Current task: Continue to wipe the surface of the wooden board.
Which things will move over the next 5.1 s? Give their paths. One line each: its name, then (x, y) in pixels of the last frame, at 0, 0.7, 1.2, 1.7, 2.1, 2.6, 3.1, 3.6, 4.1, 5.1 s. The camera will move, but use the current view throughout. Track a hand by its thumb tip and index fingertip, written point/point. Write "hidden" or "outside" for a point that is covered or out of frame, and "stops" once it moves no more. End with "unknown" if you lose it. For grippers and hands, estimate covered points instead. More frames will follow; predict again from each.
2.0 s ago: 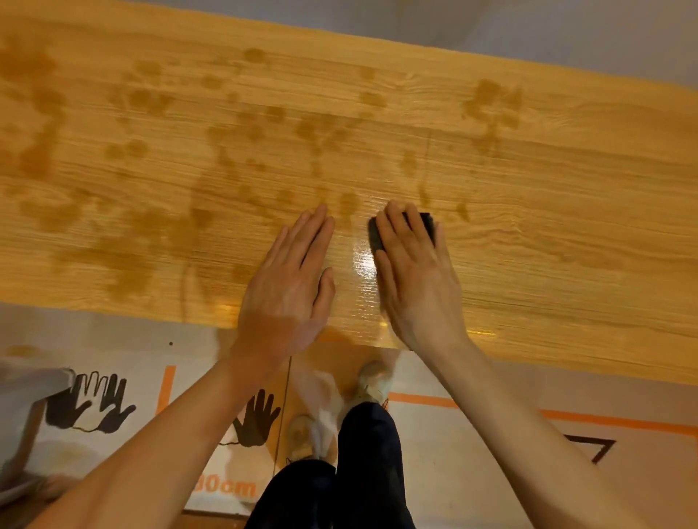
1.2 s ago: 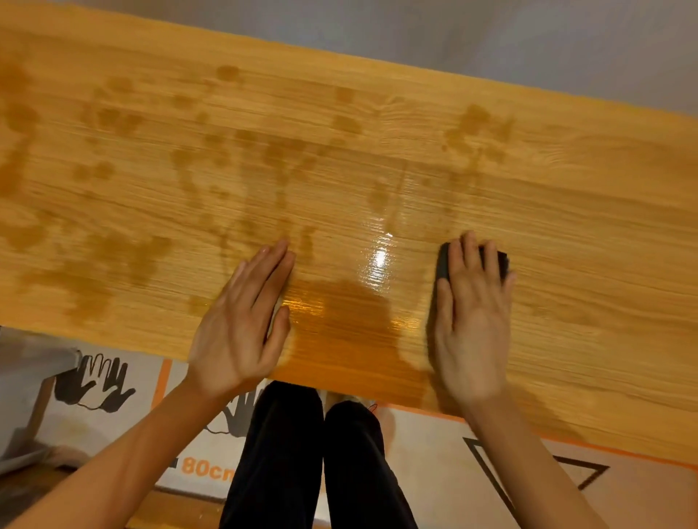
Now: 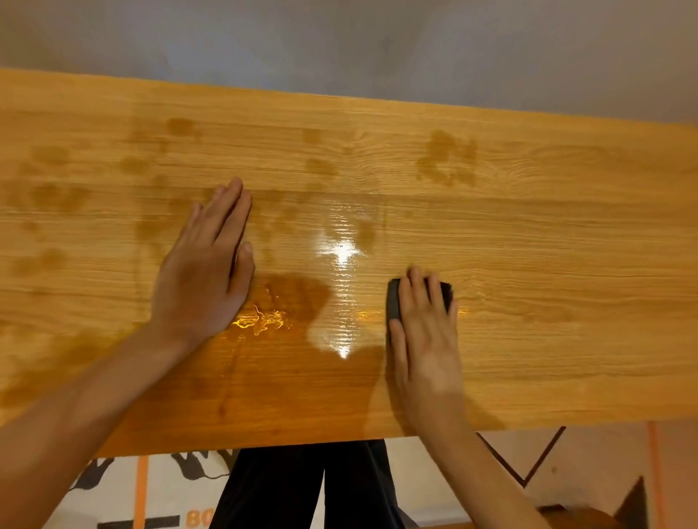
dark folded cleaning cloth: (420, 300) (372, 188) (327, 169) (315, 182) (499, 191) (492, 153) (447, 176) (409, 198) (375, 182) (413, 123)
left hand: (244, 238)/(239, 189) (247, 236)/(241, 185) (248, 236)/(243, 187) (249, 237)/(241, 187) (257, 195)/(250, 151) (262, 165)/(250, 120) stops
right hand: (400, 318)/(409, 277) (355, 199)/(365, 166) (306, 179)/(316, 146) (293, 194)/(301, 160) (486, 197)/(497, 168) (478, 156)/(484, 127) (429, 196)/(433, 156) (399, 225)/(387, 187) (360, 200)/(348, 172) (393, 132)/(408, 103)

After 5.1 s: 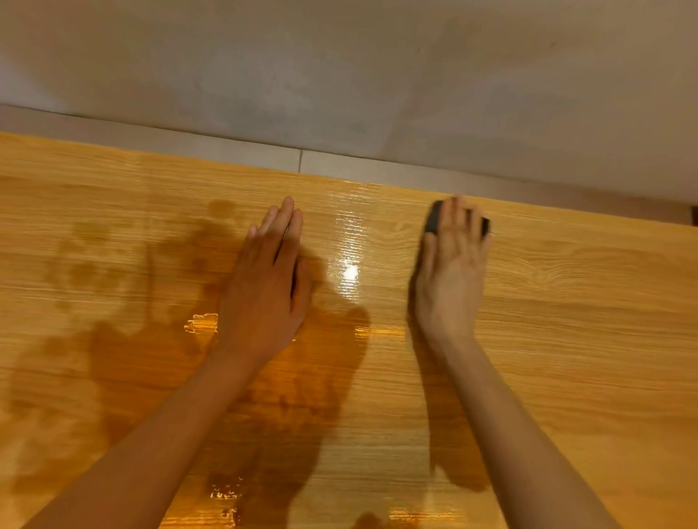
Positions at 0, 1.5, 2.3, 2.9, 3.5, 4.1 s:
dark folded cleaning cloth: (457, 224) (398, 187) (186, 153) (313, 240) (264, 267) (228, 189)
left hand: (303, 256)/(295, 208) (302, 259)/(293, 213) (128, 246)/(114, 200) stops
right hand: (436, 232)/(454, 201) (380, 170)/(388, 195) (156, 137)/(178, 148) (296, 260)/(307, 220) (246, 288)/(254, 241) (203, 201)/(220, 166)

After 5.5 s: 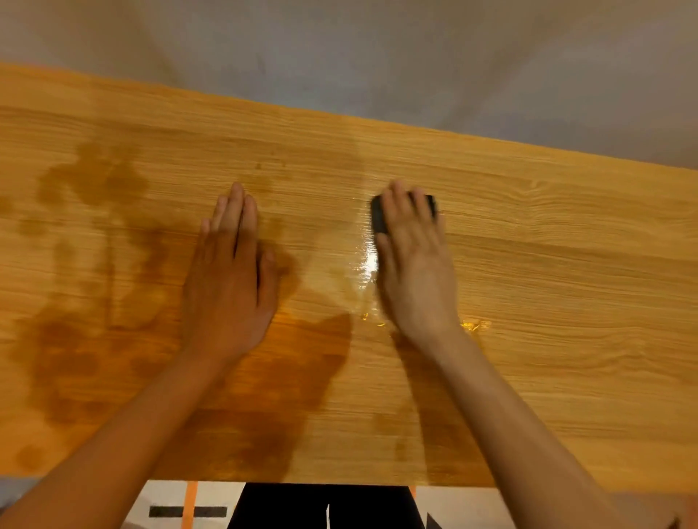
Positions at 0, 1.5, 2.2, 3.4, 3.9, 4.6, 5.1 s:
dark folded cleaning cloth: (404, 215) (381, 342) (336, 205) (468, 345) (427, 356) (473, 353) (402, 362)
left hand: (264, 247)/(243, 196) (264, 241)/(236, 190) (262, 244)/(239, 191) (206, 347)/(199, 295) stops
right hand: (384, 233)/(390, 193) (363, 364)/(355, 322) (316, 217)/(320, 180) (452, 349)/(471, 314) (409, 368)/(422, 325) (448, 358)/(458, 320) (378, 375)/(386, 333)

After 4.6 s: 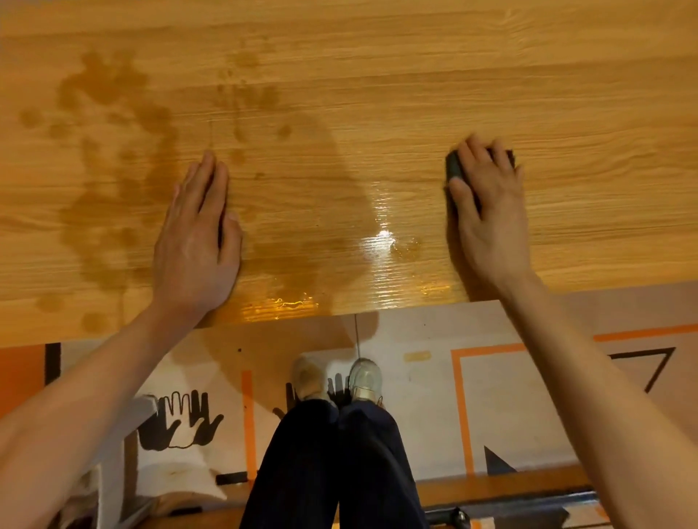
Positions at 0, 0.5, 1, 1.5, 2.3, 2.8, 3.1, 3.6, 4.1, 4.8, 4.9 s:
dark folded cleaning cloth: (480, 170) (412, 188) (336, 223) (292, 273) (411, 287) (267, 296) (276, 297) (154, 306) (245, 279) (193, 237) (164, 296)
left hand: (230, 206)/(216, 163) (230, 207)/(217, 163) (230, 206)/(214, 161) (231, 205)/(215, 160) (116, 262)/(107, 214) (110, 258)/(100, 212) (103, 258)/(95, 212) (31, 262)/(28, 219) (37, 265)/(28, 220) stops
right hand: (457, 179)/(460, 148) (391, 201)/(392, 168) (320, 249)/(313, 212) (275, 298)/(265, 263) (395, 312)/(396, 264) (265, 317)/(250, 285) (280, 320)/(260, 286) (156, 331)/(125, 299) (234, 287)/(234, 241) (174, 251)/(182, 207) (151, 317)/(147, 271)

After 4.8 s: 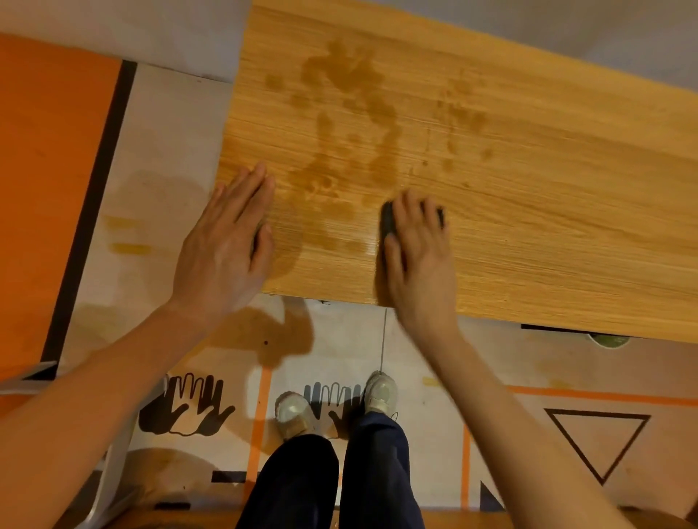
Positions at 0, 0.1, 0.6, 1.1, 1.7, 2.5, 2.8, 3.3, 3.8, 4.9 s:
dark folded cleaning cloth: (412, 226) (385, 273) (354, 256) (317, 212) (334, 174) (476, 182) (362, 142) (373, 123) (470, 145) (382, 122)
left hand: (263, 219)/(262, 174) (264, 219)/(262, 174) (261, 215)/(267, 173) (263, 218)/(265, 174) (261, 221)/(262, 180) (289, 126)/(283, 87) (288, 123)/(283, 85) (288, 127)/(284, 86) (285, 127)/(282, 90) (284, 126)/(285, 82)
right hand: (394, 234)/(404, 197) (369, 289)/(369, 247) (334, 268)/(337, 229) (298, 225)/(302, 193) (322, 188)/(321, 152) (473, 208)/(471, 174) (342, 158)/(344, 126) (355, 130)/(368, 105) (451, 160)/(458, 125) (368, 139)/(366, 105)

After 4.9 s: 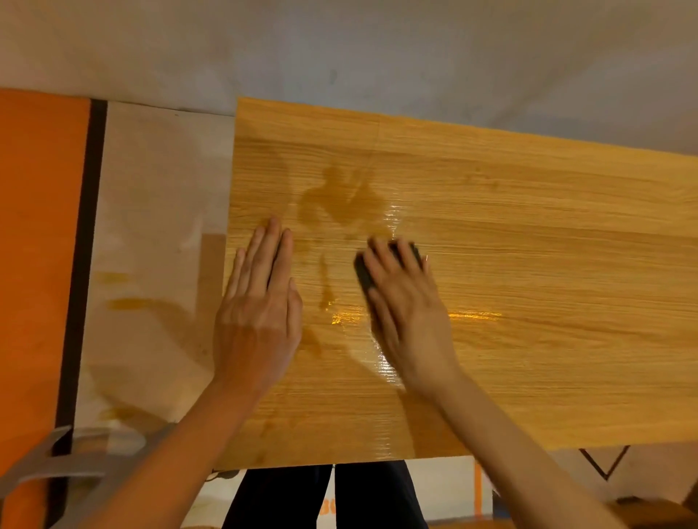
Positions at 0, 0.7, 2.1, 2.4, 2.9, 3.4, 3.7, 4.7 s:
dark folded cleaning cloth: (388, 267) (359, 184) (534, 169) (328, 130) (470, 128) (434, 121) (261, 106) (244, 184)
left hand: (284, 279)/(280, 231) (290, 260)/(284, 209) (293, 197)/(276, 156) (291, 200)/(276, 157) (293, 198)/(276, 154) (291, 197)/(274, 153) (287, 201)/(276, 161) (279, 277)/(250, 233)
right hand: (375, 287)/(369, 247) (343, 199)/(346, 162) (521, 177)/(532, 149) (301, 159)/(312, 101) (454, 138)/(465, 104) (426, 106)/(423, 125) (241, 84)/(257, 106) (249, 212)/(222, 183)

